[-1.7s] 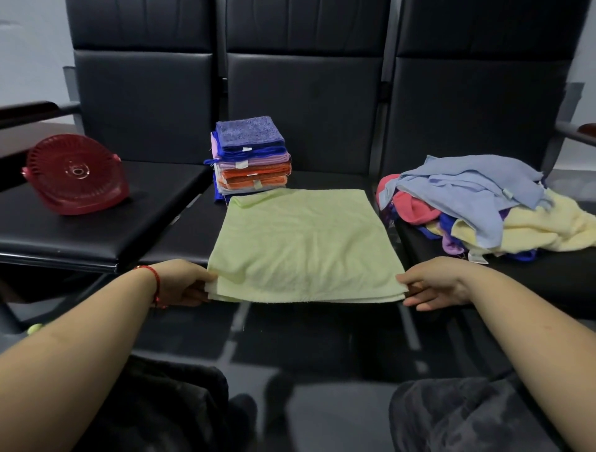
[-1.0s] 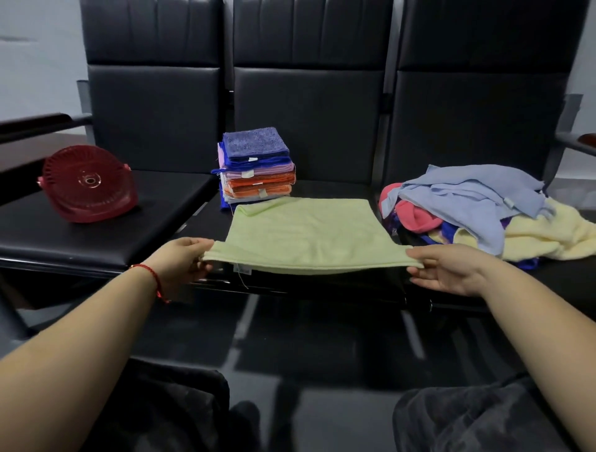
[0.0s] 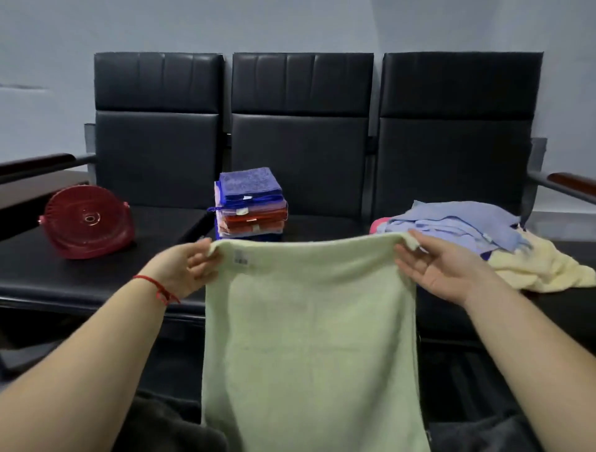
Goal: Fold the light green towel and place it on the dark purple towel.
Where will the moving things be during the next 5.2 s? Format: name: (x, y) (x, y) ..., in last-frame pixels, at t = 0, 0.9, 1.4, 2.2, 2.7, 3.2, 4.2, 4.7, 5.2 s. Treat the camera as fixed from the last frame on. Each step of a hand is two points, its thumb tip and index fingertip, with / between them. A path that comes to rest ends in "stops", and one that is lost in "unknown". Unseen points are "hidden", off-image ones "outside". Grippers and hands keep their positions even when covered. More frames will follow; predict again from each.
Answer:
light green towel: (312, 345) (299, 292) (293, 273) (296, 286) (293, 286) (252, 285) (255, 293) (268, 292) (271, 236)
right hand: (409, 232)/(404, 231) (369, 225)/(362, 215) (366, 228)/(360, 214) (375, 296)/(378, 298) (368, 280)/(377, 274) (253, 251)/(258, 245) (288, 287)/(283, 265) (296, 289)/(287, 271) (299, 233)/(292, 212)

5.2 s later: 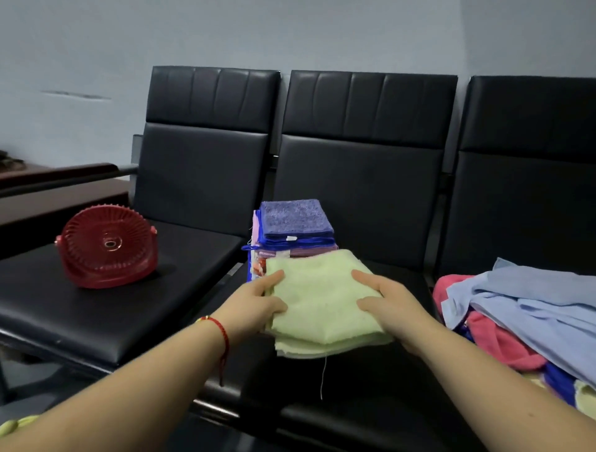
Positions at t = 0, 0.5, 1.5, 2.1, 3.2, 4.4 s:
light green towel: (321, 300) (297, 201) (292, 224) (328, 265) (381, 327) (381, 312)
stack of folded multicolored towels: (293, 233) (293, 233) (294, 267) (324, 324) (375, 414) (378, 409)
left hand: (288, 309)/(285, 273) (268, 203)/(269, 185) (268, 233)/(268, 250) (294, 270)/(299, 291) (394, 310)/(362, 284) (327, 282)/(342, 336)
right hand: (359, 301)/(350, 268) (324, 199)/(320, 182) (306, 228)/(303, 239) (343, 274)/(338, 288) (388, 313)/(392, 274) (448, 297)/(398, 353)

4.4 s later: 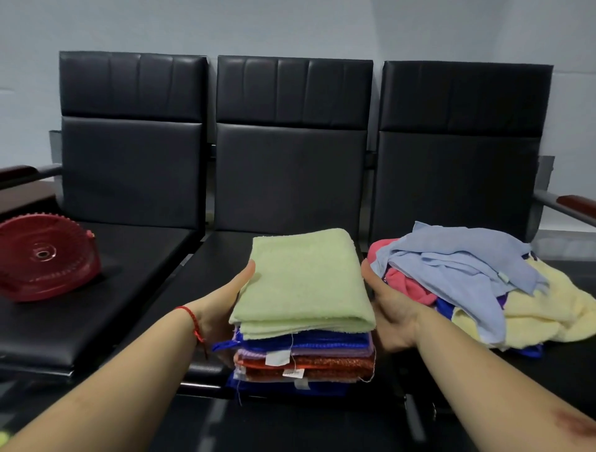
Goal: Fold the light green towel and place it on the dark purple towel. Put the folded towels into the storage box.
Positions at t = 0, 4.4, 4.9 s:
light green towel: (304, 281) outside outside
stack of folded multicolored towels: (303, 356) outside outside
right hand: (348, 263)/(320, 312) outside unknown

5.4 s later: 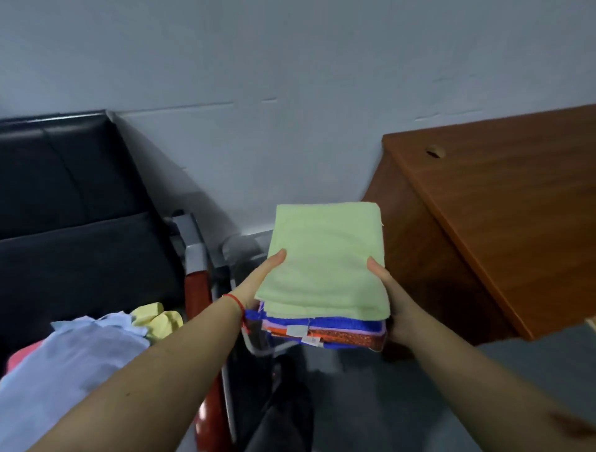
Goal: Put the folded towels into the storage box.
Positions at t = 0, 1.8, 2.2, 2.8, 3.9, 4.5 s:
light green towel: (326, 259) (272, 287) stops
stack of folded multicolored towels: (323, 332) (288, 314) (279, 318) (283, 314) stops
left hand: (288, 252)/(296, 269) (261, 295)/(264, 296) (259, 302)/(247, 296) (267, 272)/(263, 277) (393, 282)/(392, 287) (265, 323)/(268, 327)
right hand: (363, 257)/(339, 263) (286, 283)/(282, 292) (285, 288)/(287, 294) (284, 251)/(288, 258) (426, 288)/(419, 296) (313, 323)/(317, 328)

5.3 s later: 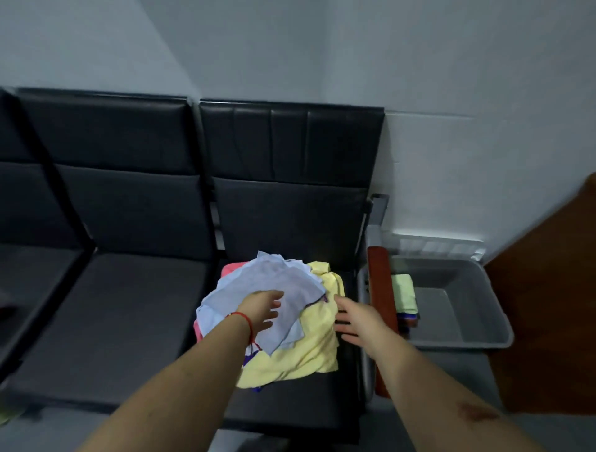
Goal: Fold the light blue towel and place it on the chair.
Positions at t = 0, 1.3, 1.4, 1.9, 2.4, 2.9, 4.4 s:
light blue towel: (267, 294) (268, 301) (267, 301) (261, 306) (175, 267) (107, 284) (159, 337)
left hand: (282, 292)/(285, 297) (243, 318)/(242, 320) (248, 311)/(243, 313) (229, 258)/(236, 258) (82, 239)/(92, 219) outside (118, 300)/(112, 307)
right hand: (330, 296)/(333, 306) (255, 308)/(260, 310) (251, 311)/(260, 308) (234, 266)/(249, 269) (113, 233)/(112, 246) (41, 256)/(40, 268) (134, 302)/(136, 308)

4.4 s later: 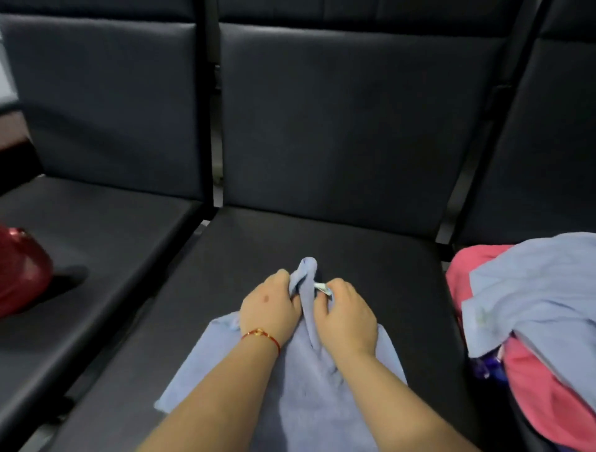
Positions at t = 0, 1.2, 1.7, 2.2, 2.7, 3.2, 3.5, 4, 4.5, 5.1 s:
light blue towel: (303, 373) outside outside (319, 403) (317, 438) (315, 441) (312, 441) (319, 443) outside outside
left hand: (294, 281)/(285, 293) outside (136, 421)/outside (197, 308)/(218, 325) (190, 435)/(208, 428) outside/(211, 428) outside/(210, 431) outside/(178, 396) (208, 443)/outside outside/(211, 432)
right hand: (327, 288)/(332, 302) outside outside (443, 313)/(423, 332) (454, 428)/(447, 414) outside/(437, 434) outside/(437, 446) outside outside/(375, 451) outside

